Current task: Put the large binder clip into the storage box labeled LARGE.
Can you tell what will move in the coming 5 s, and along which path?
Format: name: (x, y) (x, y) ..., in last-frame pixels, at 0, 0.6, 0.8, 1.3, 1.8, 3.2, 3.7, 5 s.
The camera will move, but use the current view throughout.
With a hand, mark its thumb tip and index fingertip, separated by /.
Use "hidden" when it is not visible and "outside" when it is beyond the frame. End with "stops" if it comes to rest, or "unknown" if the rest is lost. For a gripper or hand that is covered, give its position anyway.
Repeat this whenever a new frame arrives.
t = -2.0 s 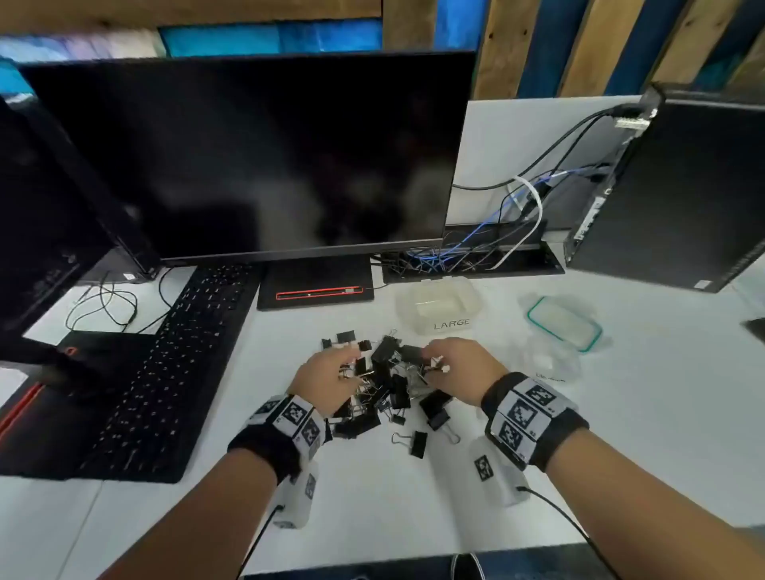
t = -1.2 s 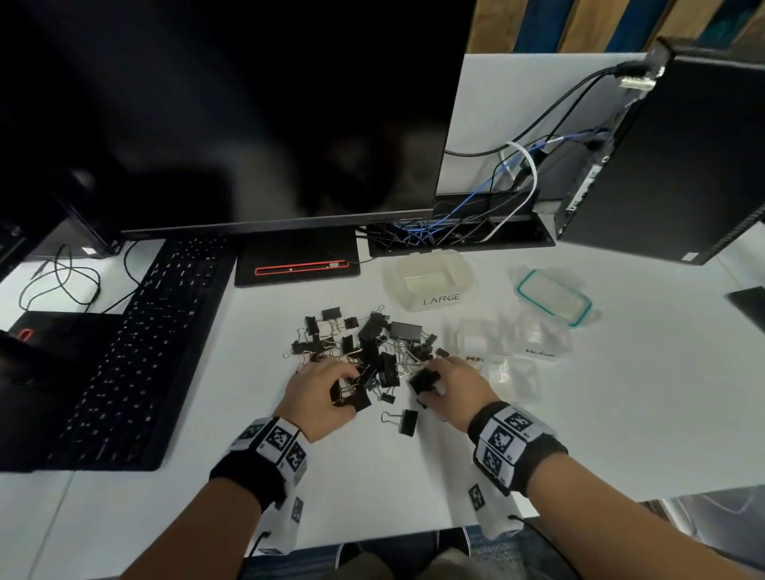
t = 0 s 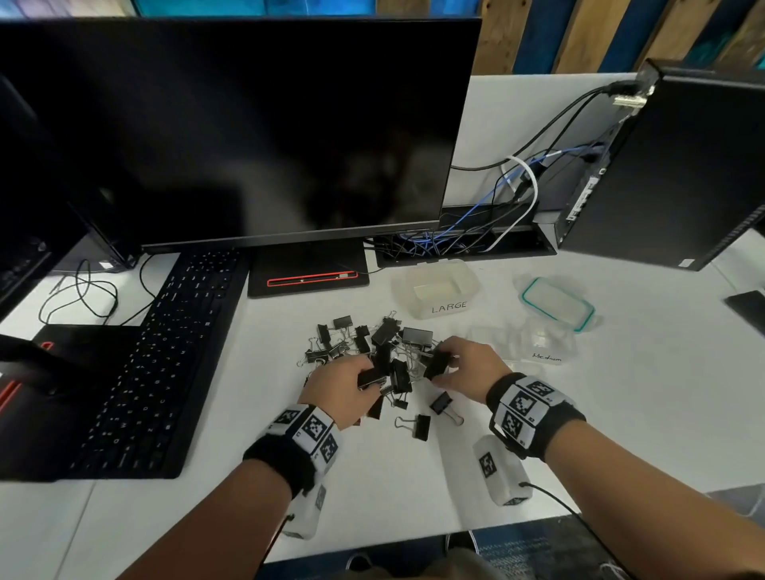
large black binder clip: (438, 364) (469, 310) (479, 290) (466, 268) (460, 273) (459, 292) stops
large black binder clip: (373, 375) (392, 324) (398, 304) (407, 281) (415, 295) (417, 263) (438, 283) (423, 300)
left hand: (376, 379)/(377, 374) (395, 323)/(395, 312) (397, 312)/(400, 296) (405, 289)/(413, 278) (414, 298)/(422, 294) (424, 270)/(429, 256) (443, 284)/(448, 272) (428, 288)/(427, 286)
right hand: (434, 380)/(436, 355) (470, 327)/(464, 299) (481, 305)/(475, 282) (472, 278)/(463, 262) (462, 282)/(452, 267) (477, 280)/(459, 267) stops

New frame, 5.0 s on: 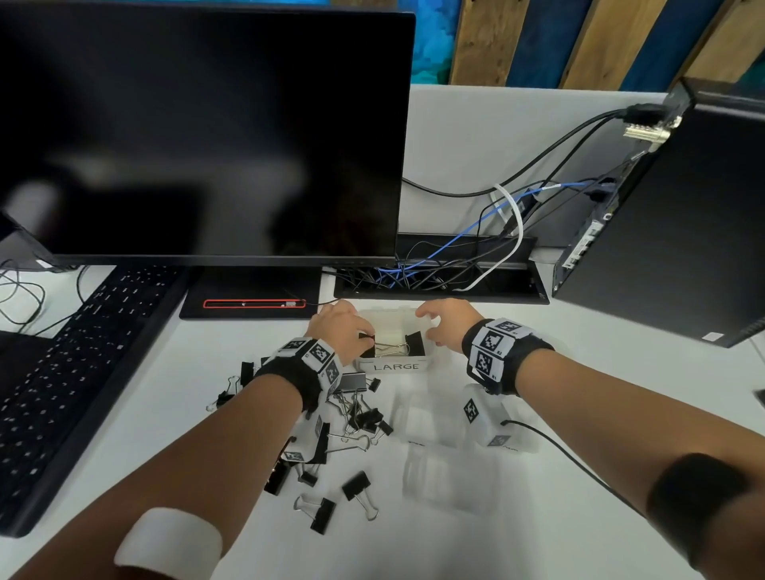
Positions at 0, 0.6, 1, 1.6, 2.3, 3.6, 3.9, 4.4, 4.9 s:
medium black binder clip: (323, 515) (323, 515) (323, 515) (323, 515) (348, 470) (408, 413) (407, 413) (424, 402) (431, 406)
medium black binder clip: (356, 486) (356, 486) (356, 486) (356, 493) (361, 449) (433, 428) (432, 427) (443, 437) (443, 437)
left hand: (373, 336)/(376, 330) (348, 369)/(357, 359) (311, 433)/(324, 422) (319, 538)/(336, 479) (349, 483)/(362, 442) (411, 433)/(411, 400) (410, 429)/(413, 393) (426, 415)/(428, 386) (432, 417)/(435, 385)
right hand: (430, 332)/(417, 312) (396, 362)/(389, 353) (356, 452)/(343, 439) (362, 490)/(361, 473) (373, 446)/(367, 434) (436, 420)/(443, 420) (429, 422)/(433, 409) (444, 432)/(435, 396) (448, 426)/(441, 384)

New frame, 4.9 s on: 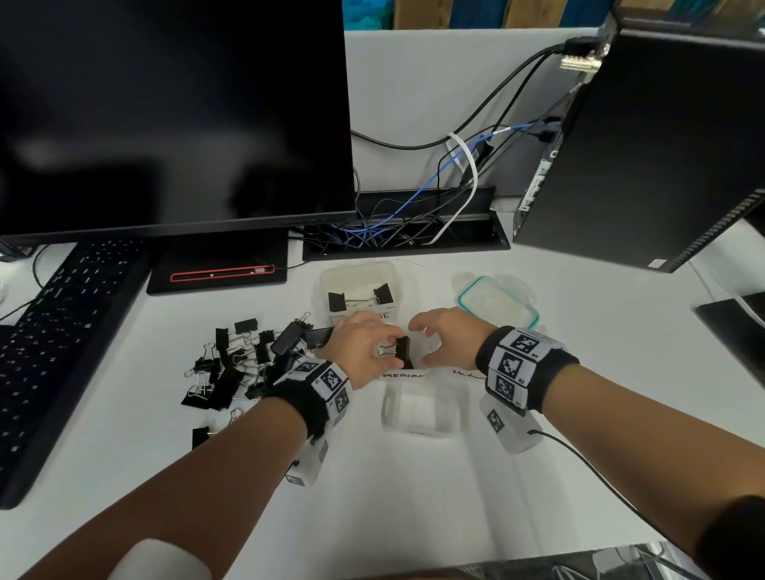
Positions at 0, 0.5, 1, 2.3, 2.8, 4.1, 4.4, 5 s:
medium black binder clip: (402, 348) (404, 344) (396, 340) (394, 358) (386, 353) stops
left hand: (403, 358)/(404, 329) (404, 355)/(404, 329) (396, 355)/(404, 328) (392, 354)/(409, 352) (391, 355)/(394, 349) (246, 397)/(261, 362) (248, 393)/(257, 361) (272, 390)/(278, 342)
right hand: (418, 362)/(410, 328) (422, 358)/(411, 322) (420, 359)/(411, 324) (418, 359)/(411, 322) (417, 356)/(412, 321) (319, 400)/(318, 388) (306, 409)/(310, 383) (289, 414)/(296, 370)

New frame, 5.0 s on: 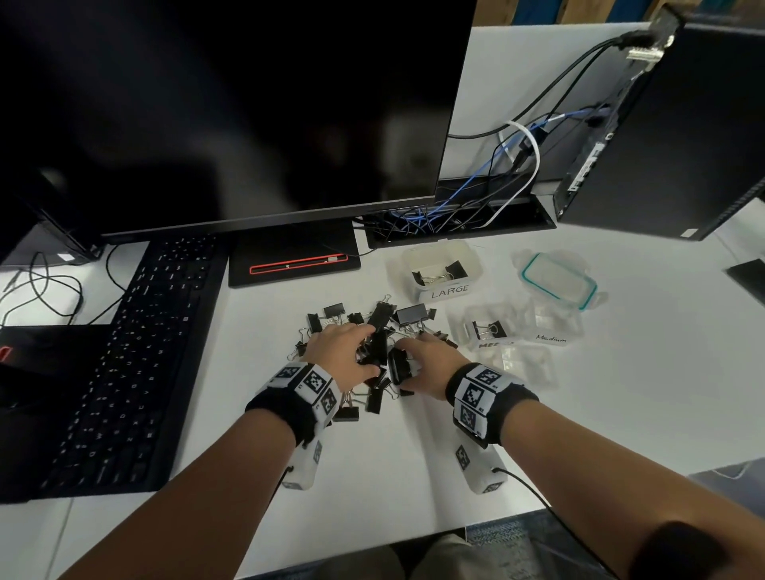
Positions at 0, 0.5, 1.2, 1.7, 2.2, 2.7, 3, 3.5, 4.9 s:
large black binder clip: (399, 365) (418, 330) (443, 306) (493, 252) (481, 239) (481, 247) (483, 248) (482, 248) (463, 268)
large black binder clip: (375, 348) (377, 348) (388, 325) (403, 278) (416, 260) (436, 304) (434, 300) (435, 298) (424, 241)
left hand: (382, 363)/(375, 321) (386, 364)/(382, 320) (398, 345)/(386, 311) (417, 302)/(401, 257) (410, 268)/(406, 245) (434, 279)/(428, 256) (441, 298)/(435, 286) (438, 302)/(437, 305) (420, 243)/(416, 242)
right hand: (398, 384)/(393, 346) (415, 351)/(421, 324) (436, 330)/(436, 298) (479, 274)/(486, 244) (475, 258)/(475, 234) (475, 265)/(474, 243) (479, 267)/(477, 245) (477, 264)/(475, 243) (470, 275)/(461, 254)

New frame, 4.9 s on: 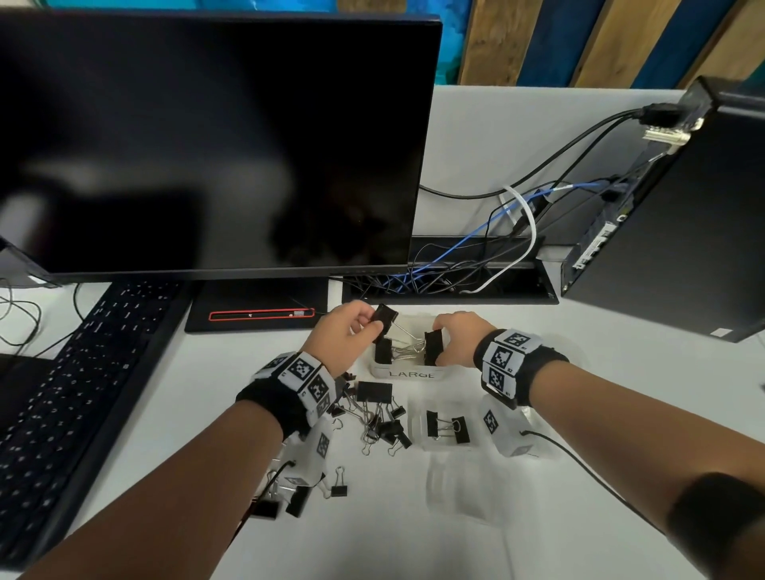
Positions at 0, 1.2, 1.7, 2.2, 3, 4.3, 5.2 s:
large black binder clip: (384, 318) (387, 351) stops
large black binder clip: (374, 392) (374, 392) (374, 392) (374, 392) (365, 396) (374, 405) (447, 347)
large black binder clip: (332, 392) (332, 392) (332, 392) (332, 392) (332, 392) (335, 395) (335, 340)
left hand: (378, 321)/(377, 317) (390, 347)/(397, 330) (389, 352)/(392, 334) (359, 356)/(367, 356) (294, 403)/(302, 392) (332, 408)/(326, 391) (339, 345)/(338, 342)
right hand: (438, 357)/(435, 329) (437, 355)/(441, 345) (442, 356)/(432, 335) (419, 357)/(419, 353) (364, 410)/(372, 386) (367, 410)/(374, 390) (440, 342)/(451, 336)

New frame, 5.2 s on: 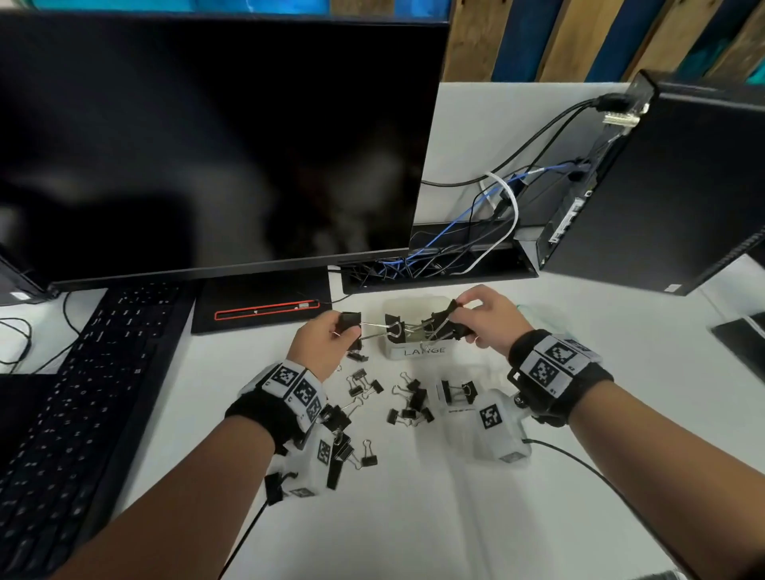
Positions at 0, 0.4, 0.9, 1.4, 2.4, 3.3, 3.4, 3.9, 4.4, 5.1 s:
large black binder clip: (454, 318) (468, 307) (444, 317) (442, 323) (445, 326) (444, 327) (444, 327) (444, 327) (442, 326) (434, 322)
large black binder clip: (349, 323) (361, 318) (381, 308) (380, 309) (402, 307) (396, 319) stops
left hand: (356, 326)/(353, 324) (367, 312)/(361, 302) (388, 309)/(385, 304) (388, 311)/(384, 306) (406, 303)/(395, 291) (404, 323)/(397, 306) (404, 324)/(398, 306) (398, 324)/(394, 306) (395, 321)/(391, 306) (359, 336)/(364, 327)
right hand: (449, 312)/(458, 307) (460, 308)/(469, 294) (441, 318)/(448, 306) (440, 321)/(437, 310) (448, 323)/(432, 301) (447, 320)/(428, 309) (447, 319)/(428, 311) (445, 326)/(431, 310) (446, 326)/(431, 307) (422, 327)/(417, 318)

